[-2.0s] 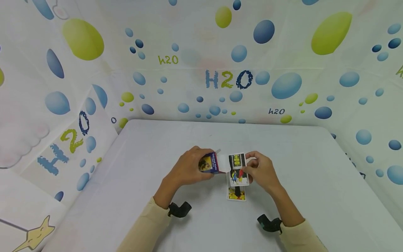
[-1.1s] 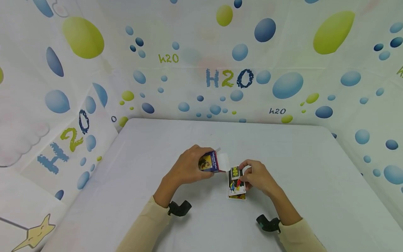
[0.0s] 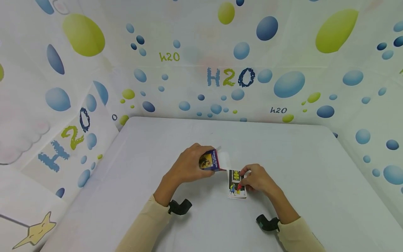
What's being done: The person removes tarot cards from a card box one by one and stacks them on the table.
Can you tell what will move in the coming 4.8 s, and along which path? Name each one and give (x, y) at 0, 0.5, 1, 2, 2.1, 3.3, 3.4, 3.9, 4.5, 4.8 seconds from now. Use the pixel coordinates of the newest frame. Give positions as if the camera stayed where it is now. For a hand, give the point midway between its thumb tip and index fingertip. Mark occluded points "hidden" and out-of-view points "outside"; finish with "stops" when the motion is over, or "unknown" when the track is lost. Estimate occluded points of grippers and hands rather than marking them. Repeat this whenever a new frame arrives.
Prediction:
blue tarot card box: (210, 160) (210, 161) (211, 161) (222, 171) (222, 172) (218, 167) (218, 167) (216, 165) (214, 162) (213, 161)
left hand: (210, 161) (210, 161) (211, 162) (223, 171) (224, 172) (219, 167) (219, 167) (218, 166) (214, 163) (213, 162)
right hand: (235, 180) (236, 181) (236, 175) (228, 167) (228, 168) (229, 162) (229, 162) (233, 161) (236, 160) (237, 160)

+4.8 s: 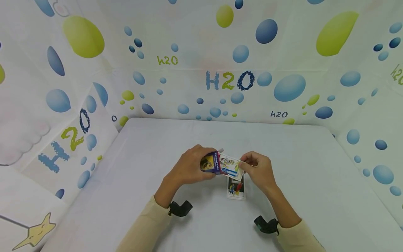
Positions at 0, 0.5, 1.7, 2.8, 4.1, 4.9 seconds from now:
white tarot card with blue-robed figure: (231, 167) (232, 168) (235, 171) (237, 177) (237, 184) (237, 185)
right hand: (235, 162) (235, 163) (232, 164) (237, 166) (234, 180) (234, 175)

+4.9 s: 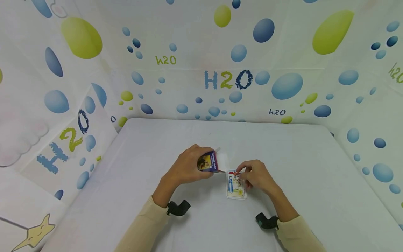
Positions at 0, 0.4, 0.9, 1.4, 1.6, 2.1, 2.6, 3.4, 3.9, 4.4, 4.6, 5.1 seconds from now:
blue tarot card box: (208, 162) (210, 164) (216, 169) (219, 171) (218, 171) (215, 168) (211, 164) (209, 163) (215, 168) (217, 169) (214, 167) (209, 162)
left hand: (208, 162) (211, 164) (217, 169) (219, 172) (219, 171) (216, 168) (212, 165) (211, 164) (217, 169) (218, 170) (215, 167) (209, 163)
right hand: (233, 174) (232, 163) (225, 164) (224, 168) (225, 167) (225, 162) (228, 160) (232, 160) (230, 163) (229, 163) (231, 163) (234, 166)

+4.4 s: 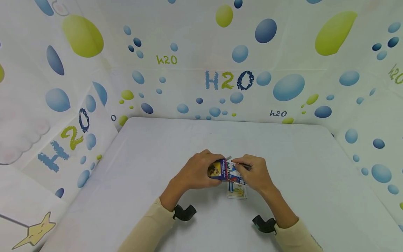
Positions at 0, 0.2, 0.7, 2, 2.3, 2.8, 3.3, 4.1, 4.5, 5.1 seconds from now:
blue tarot card box: (217, 169) (215, 167) (209, 162) (205, 159) (205, 159) (205, 159) (206, 160) (218, 170) stops
blue and white tarot card: (234, 172) (233, 172) (232, 171) (234, 178) (233, 181) (233, 183) (234, 190) stops
left hand: (218, 170) (215, 167) (210, 162) (205, 159) (205, 160) (205, 159) (206, 160) (218, 170) stops
right hand: (229, 164) (231, 163) (234, 166) (236, 174) (236, 178) (238, 182) (237, 179) (227, 168) (226, 172) (224, 166)

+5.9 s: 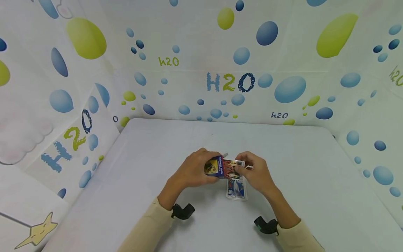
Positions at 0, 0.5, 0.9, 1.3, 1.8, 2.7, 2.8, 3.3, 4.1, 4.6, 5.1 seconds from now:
blue tarot card box: (214, 167) (214, 166) (217, 169) (221, 174) (218, 170) (207, 160) (206, 160) (205, 159) (205, 159) (204, 159) hidden
tarot card with red devil figure: (232, 169) (232, 169) (233, 173) (236, 177) (236, 177) (234, 174) (235, 174) (236, 179) (236, 184) (237, 184) hidden
left hand: (215, 168) (215, 167) (218, 170) (221, 175) (218, 171) (207, 161) stops
right hand: (231, 164) (232, 163) (230, 165) (228, 170) (232, 170) (235, 173) (236, 173) (237, 178) (238, 183) (238, 184) unknown

